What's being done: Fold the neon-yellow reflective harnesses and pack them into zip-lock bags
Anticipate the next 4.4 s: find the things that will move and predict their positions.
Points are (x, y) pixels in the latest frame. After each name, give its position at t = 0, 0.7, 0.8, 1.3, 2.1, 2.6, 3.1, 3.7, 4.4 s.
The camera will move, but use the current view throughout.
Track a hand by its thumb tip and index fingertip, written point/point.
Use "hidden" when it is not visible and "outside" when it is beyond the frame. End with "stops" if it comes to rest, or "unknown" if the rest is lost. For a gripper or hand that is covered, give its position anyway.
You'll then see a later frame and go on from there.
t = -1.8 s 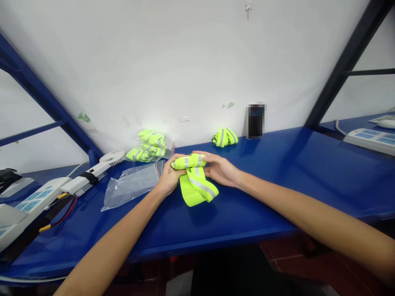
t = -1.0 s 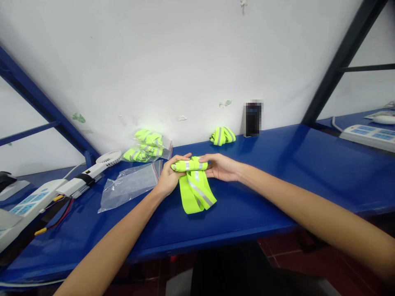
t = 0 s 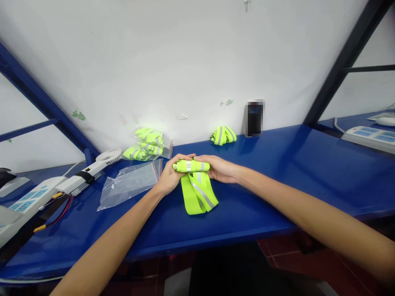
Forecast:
neon-yellow reflective harness: (196, 182) (194, 182) (194, 179) (198, 167) (197, 170) (197, 168) (195, 169) (194, 169) (194, 166)
left hand: (191, 173)/(190, 162) (192, 171)/(191, 158) (192, 168)/(189, 153) (192, 166)/(187, 162) (197, 167)/(197, 169) (198, 168)/(194, 170) (197, 169)/(190, 159) (193, 170)/(195, 162) (198, 171)/(197, 158)
right hand: (195, 159)/(192, 163) (194, 162)/(193, 162) (195, 159)/(195, 159) (203, 150)/(205, 148) (201, 152)/(203, 150) (202, 150)/(204, 148) (199, 155)/(203, 148) (199, 161)/(203, 149) (197, 169)/(195, 151)

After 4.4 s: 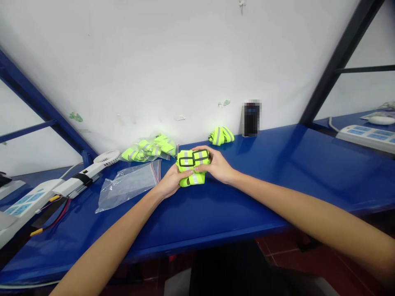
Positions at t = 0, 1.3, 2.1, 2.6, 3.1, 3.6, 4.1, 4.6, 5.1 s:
neon-yellow reflective harness: (193, 166) (200, 159) (202, 157) (202, 156) (200, 157) (201, 156) (202, 157) (195, 160) (195, 172)
left hand: (196, 171)/(196, 159) (192, 180)/(193, 166) (197, 173)/(193, 158) (197, 174)/(187, 171) (193, 172)/(190, 161) (196, 172)/(191, 161) (196, 175)/(198, 166) (190, 170)/(193, 168) (191, 172)/(192, 170)
right hand: (196, 169)/(193, 151) (204, 153)/(203, 149) (206, 151)/(210, 145) (206, 151)/(210, 145) (203, 155)/(209, 144) (203, 155)/(209, 144) (204, 154)/(210, 143) (199, 164)/(195, 150) (198, 165)/(192, 160)

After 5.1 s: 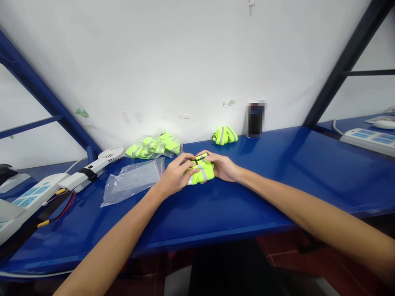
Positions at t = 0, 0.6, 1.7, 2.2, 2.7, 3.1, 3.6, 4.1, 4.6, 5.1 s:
neon-yellow reflective harness: (200, 169) (199, 169) (204, 164) (206, 158) (208, 156) (208, 157) (207, 157) (205, 160) stops
clear zip-lock bag: (132, 181) (132, 181) (145, 177) (168, 178) (170, 179) (170, 179) (172, 183) (175, 179) (175, 176) (174, 172)
left hand: (196, 169)/(197, 168) (197, 167)/(196, 162) (169, 179)/(167, 153) (193, 179)/(192, 167) (191, 174)/(195, 172) (192, 174)/(193, 173) (191, 173)/(191, 177) (187, 167)/(190, 168) (187, 166)/(191, 165) (184, 162)/(187, 162)
right hand: (204, 163)/(198, 158) (197, 167)/(197, 161) (203, 164)/(206, 156) (206, 155)/(210, 148) (208, 153)/(213, 147) (207, 155)/(211, 148) (206, 155)/(210, 147) (204, 157)/(208, 150) (206, 156)/(206, 153) (206, 155)/(207, 150)

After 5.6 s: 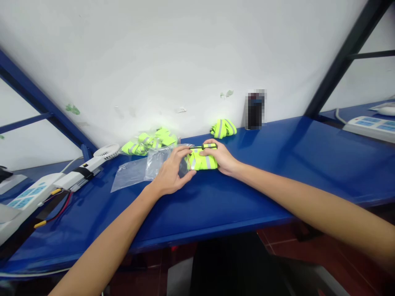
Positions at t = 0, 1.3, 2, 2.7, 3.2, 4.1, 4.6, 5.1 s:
neon-yellow reflective harness: (202, 159) (197, 162) (194, 163) (192, 164) (191, 164) (188, 157) (183, 159) (186, 158)
clear zip-lock bag: (169, 163) (175, 165) (174, 166) (175, 165) (176, 164) (185, 159) (183, 159) (187, 158)
left hand: (194, 171)/(194, 153) (203, 172)/(198, 149) (202, 173)/(196, 151) (198, 169)/(192, 151) (200, 170)/(190, 151) (186, 160)/(191, 146) (188, 161)/(184, 145) (183, 158)/(187, 158)
right hand: (200, 155)/(204, 145) (196, 154)/(202, 149) (195, 155)/(198, 154) (196, 158)/(199, 156) (198, 157)/(203, 156) (199, 161)/(194, 146) (195, 158)/(192, 155) (195, 161)/(192, 151)

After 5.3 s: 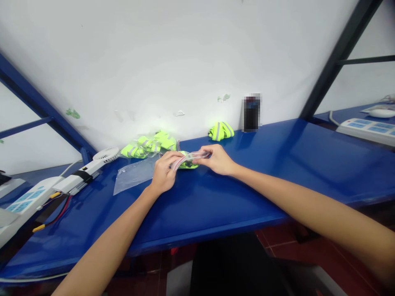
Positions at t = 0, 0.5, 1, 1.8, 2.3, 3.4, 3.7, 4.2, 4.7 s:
neon-yellow reflective harness: (185, 160) (194, 176) (199, 187) (207, 184) (207, 184) (206, 183) (206, 184) (204, 182) (204, 181)
clear zip-lock bag: (186, 160) (199, 173) (201, 183) (207, 181) (206, 180) (206, 181) (206, 181) (204, 179) (203, 178)
left hand: (182, 160)/(187, 161) (173, 157)/(181, 153) (191, 169)/(195, 153) (191, 169)/(182, 175) (189, 166)/(186, 156) (185, 164)/(184, 167) (184, 164)/(183, 167) stops
right hand: (193, 161)/(198, 161) (206, 152)/(208, 152) (205, 145)/(205, 159) (202, 163)/(201, 162) (203, 161)/(203, 162) (203, 157)/(204, 159) (206, 154)/(206, 157) (207, 154)/(209, 156) (208, 153)/(209, 154)

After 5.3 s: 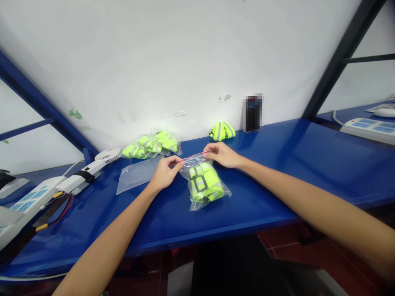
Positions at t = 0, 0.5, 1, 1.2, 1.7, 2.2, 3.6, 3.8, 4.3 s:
neon-yellow reflective harness: (205, 183) (205, 183) (204, 188) (205, 188) (204, 189) (204, 191) (196, 164) (190, 154) (160, 129)
clear zip-lock bag: (204, 180) (204, 182) (204, 186) (205, 187) (204, 188) (204, 188) (197, 161) (193, 153) (164, 127)
left hand: (186, 163)/(184, 166) (189, 164)/(188, 167) (193, 165)/(192, 168) (193, 165)/(192, 168) (195, 165)/(195, 168) (188, 167)/(187, 170) (182, 157)/(184, 146) (196, 168)/(190, 151) (156, 135)/(159, 125)
right hand: (203, 156)/(204, 158) (201, 158)/(202, 160) (196, 164)/(197, 166) (195, 165)/(195, 165) (195, 166)/(195, 168) (200, 163)/(201, 165) (210, 141)/(210, 146) (207, 143)/(207, 146) (224, 131)/(226, 120)

